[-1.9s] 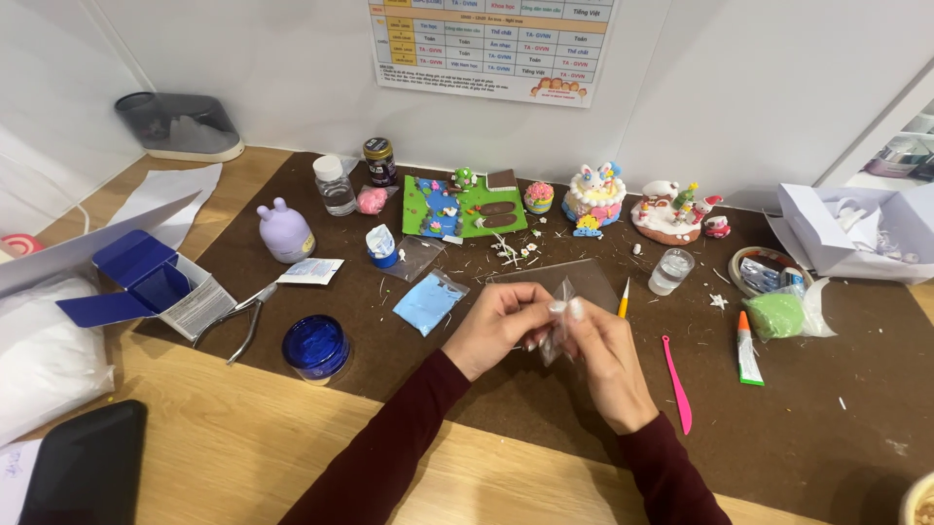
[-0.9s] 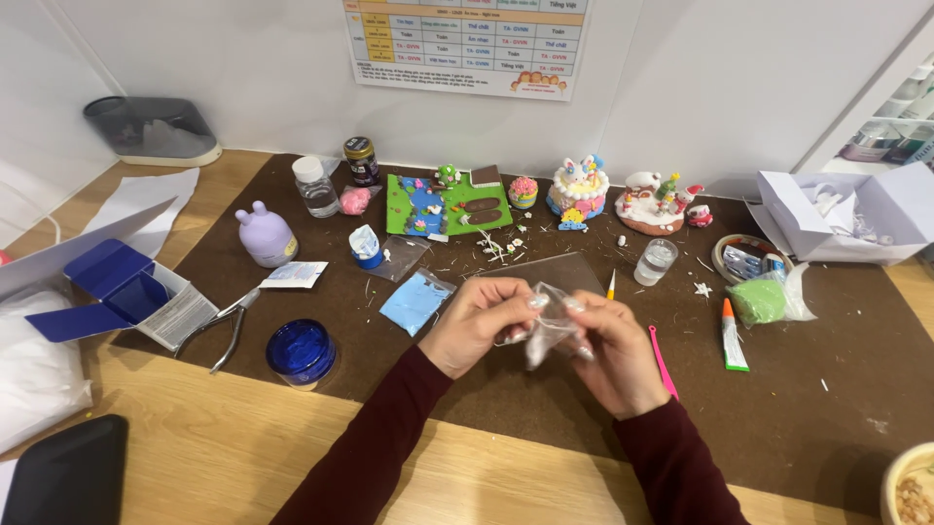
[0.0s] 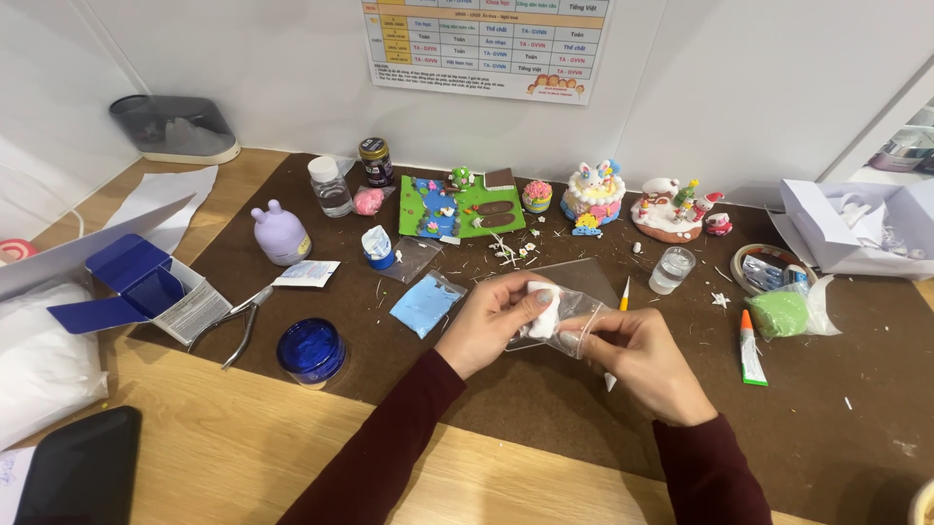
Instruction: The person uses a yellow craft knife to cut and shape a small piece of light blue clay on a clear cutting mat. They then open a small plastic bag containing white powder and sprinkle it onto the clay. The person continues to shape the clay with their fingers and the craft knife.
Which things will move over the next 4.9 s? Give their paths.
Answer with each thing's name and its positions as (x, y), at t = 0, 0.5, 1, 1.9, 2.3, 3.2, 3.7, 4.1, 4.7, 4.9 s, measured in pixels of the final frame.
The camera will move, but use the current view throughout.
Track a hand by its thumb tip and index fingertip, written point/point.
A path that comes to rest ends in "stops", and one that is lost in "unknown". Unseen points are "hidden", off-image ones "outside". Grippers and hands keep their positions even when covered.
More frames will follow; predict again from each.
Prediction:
small clear plastic bag with white contents: (558, 316) (557, 321) (555, 315) (516, 270) (533, 309) (533, 332) (527, 331) (453, 294) (378, 297) (378, 297)
left hand: (550, 294)/(559, 290) (555, 291)/(567, 292) (548, 288)/(560, 289) (490, 255)/(504, 259) (530, 286)/(533, 279) (545, 303)/(544, 301) (547, 301)/(545, 303) (446, 268)/(451, 263) (490, 281)/(485, 279) (519, 308)/(517, 298)
right hand: (569, 339)/(559, 325) (557, 350)/(550, 338) (556, 334)/(551, 328) (584, 311)/(578, 302) (564, 305)/(558, 321) (550, 308)/(546, 315) (545, 314)/(546, 321) (595, 317)/(589, 292) (565, 346)/(571, 317) (562, 337)/(564, 310)

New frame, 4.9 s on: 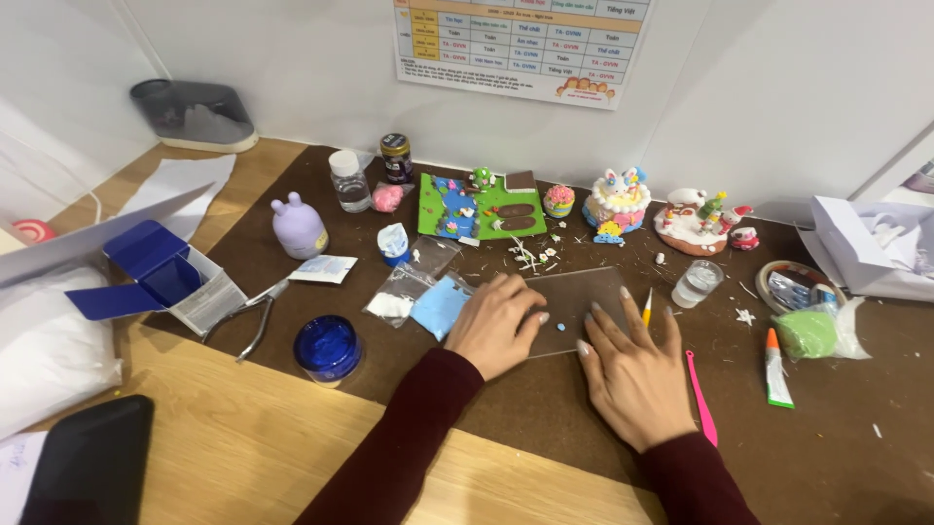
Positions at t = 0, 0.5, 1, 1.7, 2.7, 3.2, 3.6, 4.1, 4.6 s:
yellow craft knife with white tips: (647, 316) (647, 316) (647, 316) (647, 316) (638, 354) (627, 300) stops
left hand: (541, 314)/(539, 304) (536, 311)/(535, 307) (535, 309)/(532, 312) (530, 312)/(531, 312) (533, 311)/(532, 311) (535, 310)/(538, 310) (556, 319)/(561, 317) (568, 335)/(574, 326) (567, 331)/(573, 325)
right hand: (584, 347)/(586, 318) (593, 350)/(587, 334) (590, 363)/(579, 329) (611, 353)/(598, 329) (615, 340)/(617, 304) (582, 341)/(581, 336) (585, 332)/(585, 330) stops

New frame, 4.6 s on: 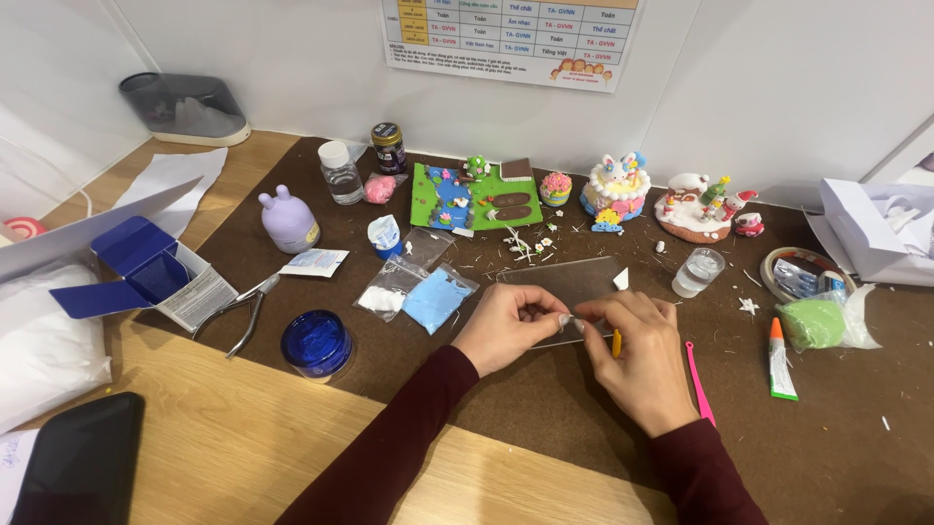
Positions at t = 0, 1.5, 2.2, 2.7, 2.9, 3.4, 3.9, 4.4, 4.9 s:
yellow craft knife with white tips: (617, 341) (617, 341) (617, 341) (617, 341) (617, 341) (617, 341) (628, 310) stops
small light blue clay piece: (568, 318) (560, 314) (555, 303) (560, 301) (561, 304) (534, 286) (529, 291) (531, 297) (531, 298)
left hand: (560, 323)/(567, 317) (552, 312)/(563, 304) (554, 302)/(561, 304) (561, 303)/(570, 308) (563, 306)/(573, 316) (530, 288)/(538, 288) (523, 295)/(531, 296) stops
right hand: (582, 325)/(578, 318) (615, 314)/(609, 310) (600, 311)/(592, 296) (569, 316)/(564, 302) (576, 314)/(569, 306) (610, 317)/(604, 312) (608, 329)/(604, 314) (610, 345)/(596, 320) (605, 350)/(593, 320)

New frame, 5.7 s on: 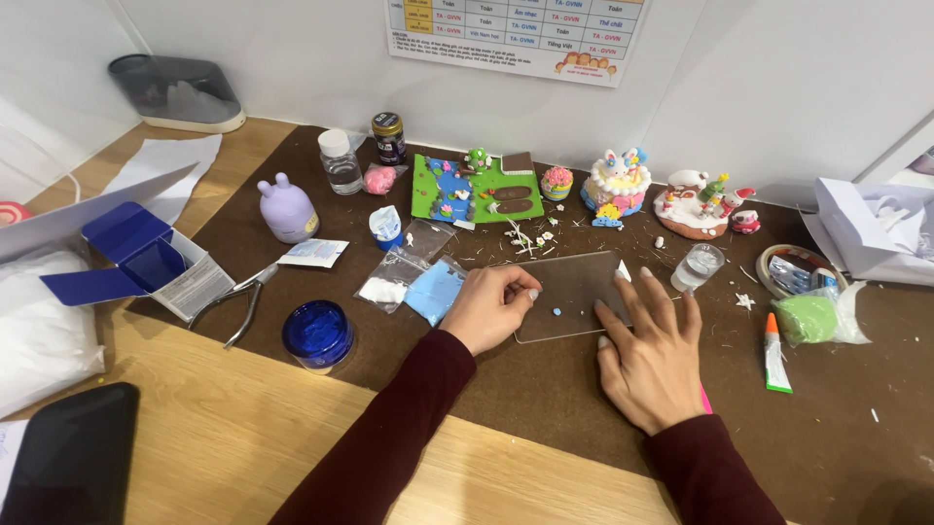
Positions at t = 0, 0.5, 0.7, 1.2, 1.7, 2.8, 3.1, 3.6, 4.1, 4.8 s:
right hand: (607, 342)/(597, 309) (621, 338)/(612, 311) (618, 348)/(597, 324) (637, 335)/(619, 310) (607, 345)/(596, 327) (614, 343)/(598, 322) (623, 331)/(613, 304) (639, 321)/(637, 310) (597, 317)/(596, 314) (572, 314)/(570, 310)

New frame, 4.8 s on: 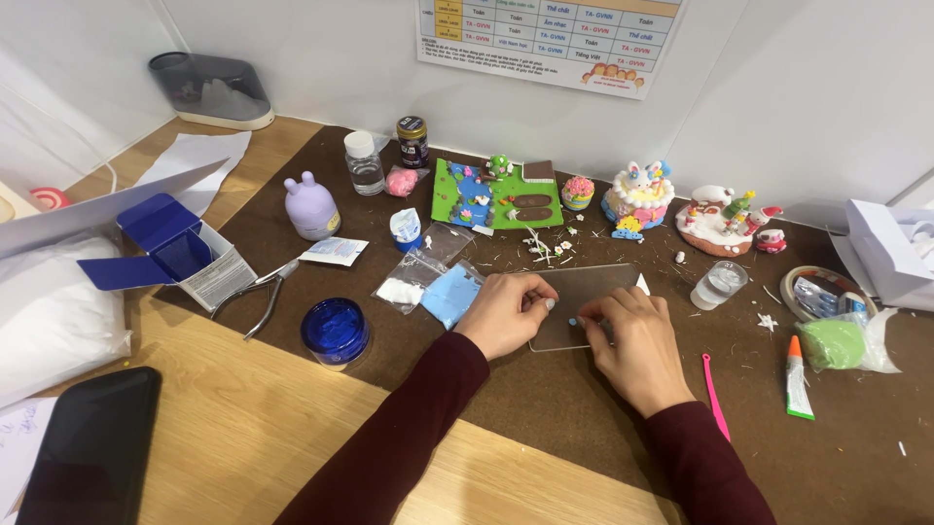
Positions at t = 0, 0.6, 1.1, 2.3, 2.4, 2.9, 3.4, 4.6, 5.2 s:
right hand: (587, 325)/(586, 321) (582, 326)/(580, 322) (594, 335)/(582, 321) (593, 349)/(576, 326) (594, 349)/(576, 327) (593, 341)/(579, 313) (592, 344)/(581, 318) (594, 337)/(596, 314) (591, 328)/(592, 321)

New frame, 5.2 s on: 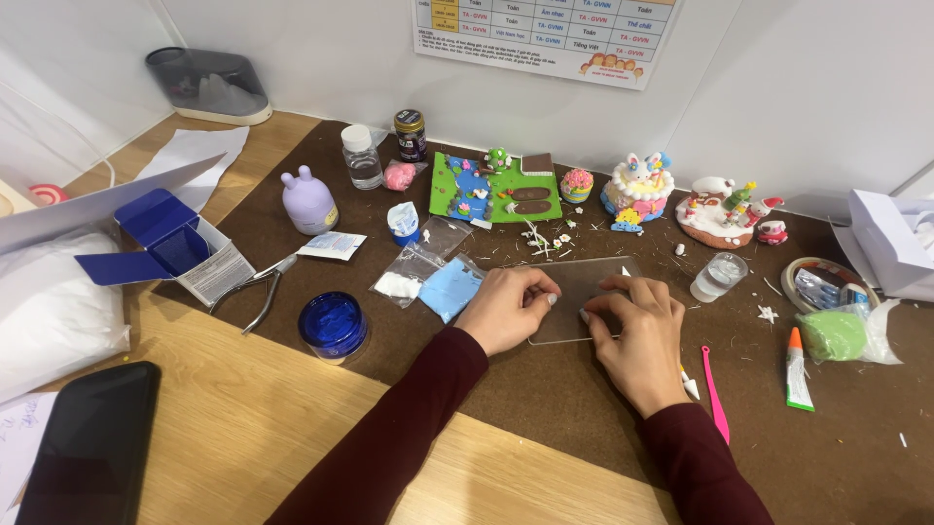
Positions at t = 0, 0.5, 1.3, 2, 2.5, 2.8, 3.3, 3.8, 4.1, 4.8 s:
small light blue clay piece: (553, 298) (579, 290) (579, 295) (579, 297) (580, 299) (579, 298) (580, 298) (579, 297) (582, 297) (573, 296)
left hand: (548, 299)/(555, 296) (576, 292)/(583, 296) (579, 297)/(583, 299) (578, 299)/(583, 300) (578, 301)/(585, 300) (578, 300)/(583, 301) (579, 299)/(584, 301) (579, 298)/(584, 303) (582, 298)/(585, 299) (574, 297)/(575, 291)
right hand: (590, 321)/(591, 313) (591, 305)/(594, 301) (591, 299)/(588, 290) (590, 305)/(586, 294) (591, 305)/(588, 294) (590, 306)/(587, 296) (591, 306)/(585, 293) (583, 309)/(584, 294) (580, 311)/(582, 294) (589, 311)/(589, 294)

